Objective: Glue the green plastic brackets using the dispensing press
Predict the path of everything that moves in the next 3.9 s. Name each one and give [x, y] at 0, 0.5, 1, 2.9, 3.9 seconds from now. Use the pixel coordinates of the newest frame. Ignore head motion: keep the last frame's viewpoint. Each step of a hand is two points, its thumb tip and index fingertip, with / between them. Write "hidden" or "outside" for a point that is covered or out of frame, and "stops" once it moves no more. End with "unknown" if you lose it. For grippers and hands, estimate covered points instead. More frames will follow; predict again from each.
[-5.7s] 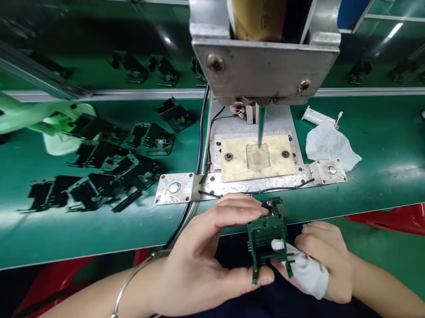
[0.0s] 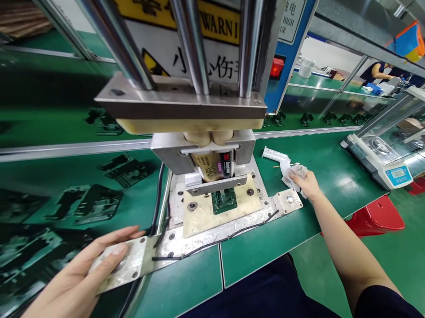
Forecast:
green plastic bracket: [224, 200] [224, 200] [224, 200] hidden [210, 306]
crumpled white wiping tissue: [297, 174] [298, 172] [309, 191] [312, 220] [298, 289]
left hand: [128, 239]/[135, 231] [130, 237]/[138, 229] [141, 237]/[137, 232] unknown
right hand: [289, 175]/[288, 173] [289, 172]/[292, 170] [295, 188]/[299, 186] [299, 222]/[301, 220] [278, 291]/[283, 289]

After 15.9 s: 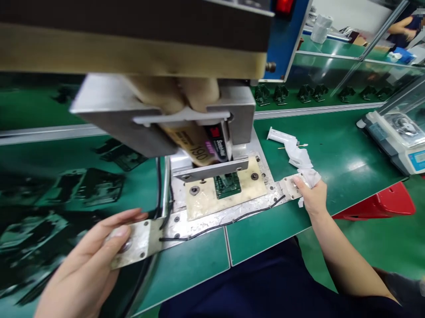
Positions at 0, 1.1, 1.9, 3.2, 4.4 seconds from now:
green plastic bracket: [227, 185] [227, 185] [227, 185] [227, 185] outside
crumpled white wiping tissue: [309, 179] [311, 180] [313, 179] [312, 179] [259, 304]

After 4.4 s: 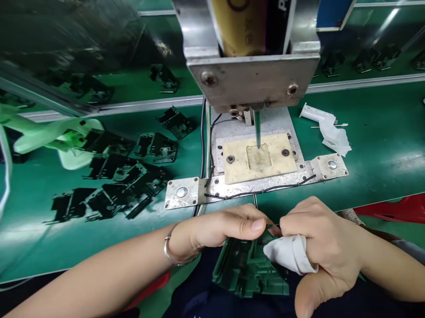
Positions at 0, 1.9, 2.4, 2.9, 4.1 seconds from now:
green plastic bracket: hidden hidden hidden [235, 179] [256, 157]
crumpled white wiping tissue: [290, 253] [345, 171] [345, 167] [350, 167] [345, 164]
right hand: outside/[305, 261] [331, 165]/[331, 170] [332, 160]/[327, 163] [335, 160]/[333, 160] [330, 157]/[329, 159]

